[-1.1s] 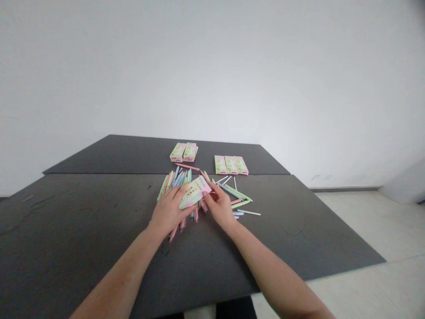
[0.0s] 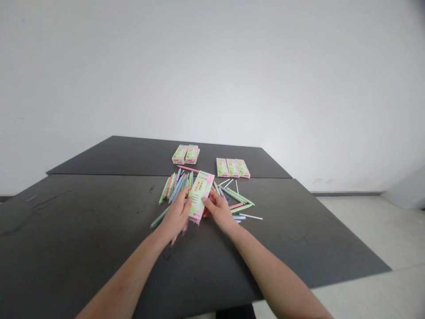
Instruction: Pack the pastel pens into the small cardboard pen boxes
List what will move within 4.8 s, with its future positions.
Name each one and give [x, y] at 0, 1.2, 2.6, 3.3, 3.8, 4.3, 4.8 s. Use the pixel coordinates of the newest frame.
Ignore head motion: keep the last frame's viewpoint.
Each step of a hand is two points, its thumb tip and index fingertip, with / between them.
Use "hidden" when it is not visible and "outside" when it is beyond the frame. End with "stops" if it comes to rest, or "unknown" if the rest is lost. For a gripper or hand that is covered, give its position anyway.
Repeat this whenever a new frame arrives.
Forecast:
pink and green cardboard pen box: [200, 196] [216, 164] hidden [210, 166] stops
left hand: [192, 198]/[193, 189] [182, 202]/[186, 192] [184, 203]/[191, 199] stops
right hand: [202, 198]/[200, 195] [220, 166]/[221, 167] unknown

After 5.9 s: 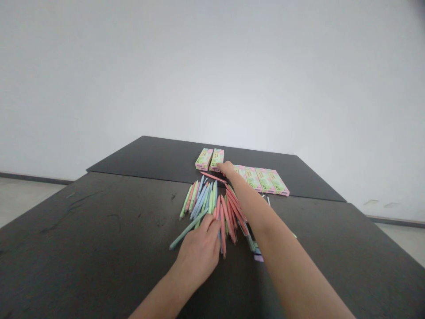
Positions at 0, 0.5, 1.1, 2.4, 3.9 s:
pink and green cardboard pen box: [219, 160] [221, 163] [225, 200] [228, 210] [231, 218]
left hand: [214, 234]/[221, 234] [208, 227]/[217, 222] [212, 217]/[206, 197] [227, 238]/[223, 205] [222, 234]/[219, 208]

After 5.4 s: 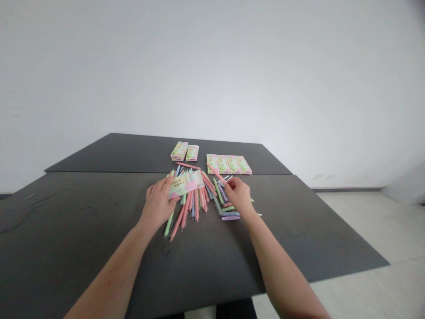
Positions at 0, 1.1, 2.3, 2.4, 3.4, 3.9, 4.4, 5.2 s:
pastel pink pen: [218, 176] [212, 186] [207, 188] [206, 188] hidden hidden hidden hidden
left hand: [175, 195]/[174, 178] [176, 196]/[178, 179] [178, 197]/[183, 180] [177, 197]/[183, 181] [178, 197]/[182, 180] [176, 197]/[181, 180] [173, 194]/[175, 176] [171, 191]/[170, 174]
right hand: [225, 184]/[226, 186] [224, 183]/[223, 184] [214, 189]/[211, 185] [213, 190]/[209, 186] [215, 193]/[206, 190] [210, 200]/[199, 193] [206, 200]/[205, 202] [200, 209]/[202, 214]

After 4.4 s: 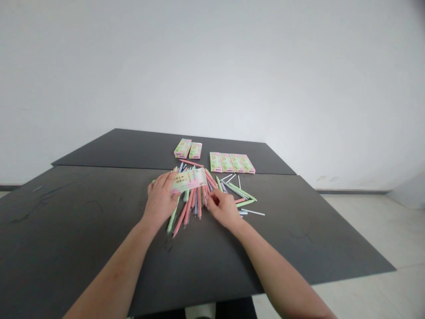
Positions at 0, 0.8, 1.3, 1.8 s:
pastel pink pen: hidden [198, 195] [210, 176] hidden
right hand: [209, 198]/[208, 200] [202, 207]/[204, 212] [215, 190]/[215, 193] unknown

